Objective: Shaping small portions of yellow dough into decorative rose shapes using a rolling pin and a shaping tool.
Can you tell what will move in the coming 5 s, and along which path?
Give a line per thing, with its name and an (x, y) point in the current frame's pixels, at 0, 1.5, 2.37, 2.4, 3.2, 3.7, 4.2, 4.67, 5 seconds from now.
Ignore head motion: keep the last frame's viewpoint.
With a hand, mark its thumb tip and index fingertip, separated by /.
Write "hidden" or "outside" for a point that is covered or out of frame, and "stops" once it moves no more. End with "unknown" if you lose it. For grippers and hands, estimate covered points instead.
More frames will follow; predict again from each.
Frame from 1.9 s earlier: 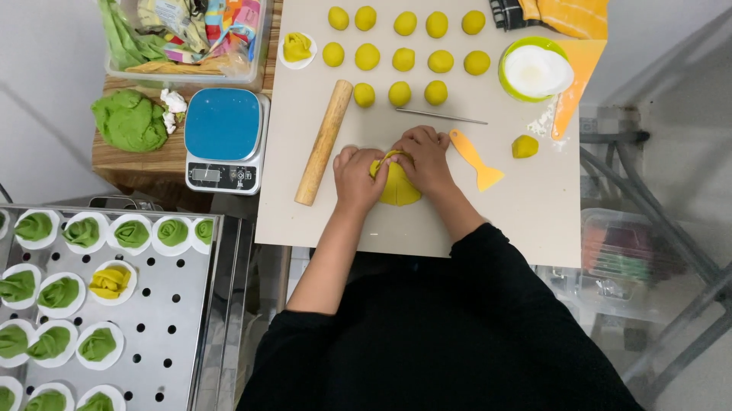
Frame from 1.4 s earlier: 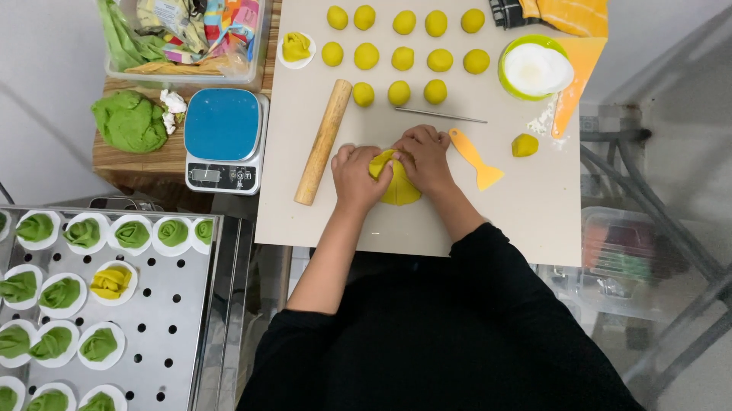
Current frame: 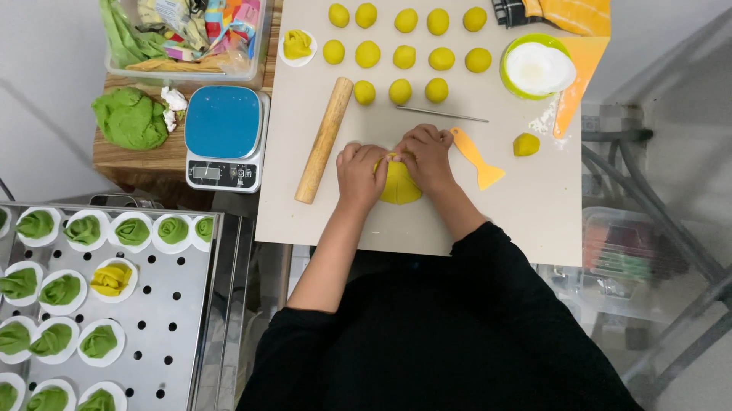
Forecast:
left hand: (388, 156)/(386, 156) (388, 155)/(386, 154) (386, 157)/(388, 156) (386, 157)/(388, 156) (387, 159)/(389, 158) (387, 159)/(388, 157) (383, 159)/(385, 146) (386, 161)/(383, 146) (384, 162)/(381, 140)

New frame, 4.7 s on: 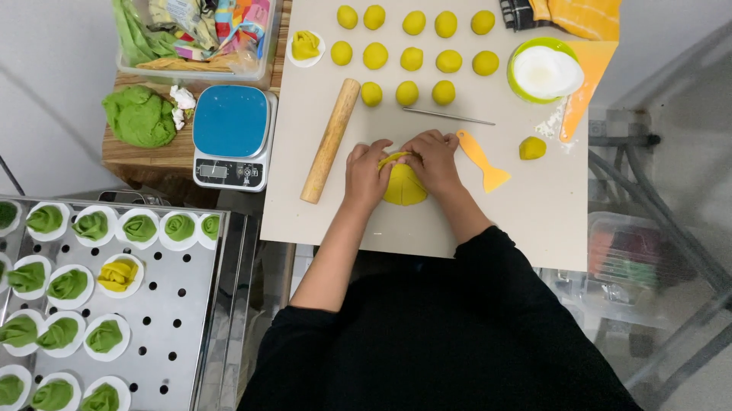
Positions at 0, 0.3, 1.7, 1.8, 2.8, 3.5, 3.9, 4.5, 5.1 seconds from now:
left hand: (392, 162)/(390, 147) (389, 162)/(387, 141) (391, 164)/(390, 147) (391, 164)/(390, 147) (396, 158)/(394, 158) stops

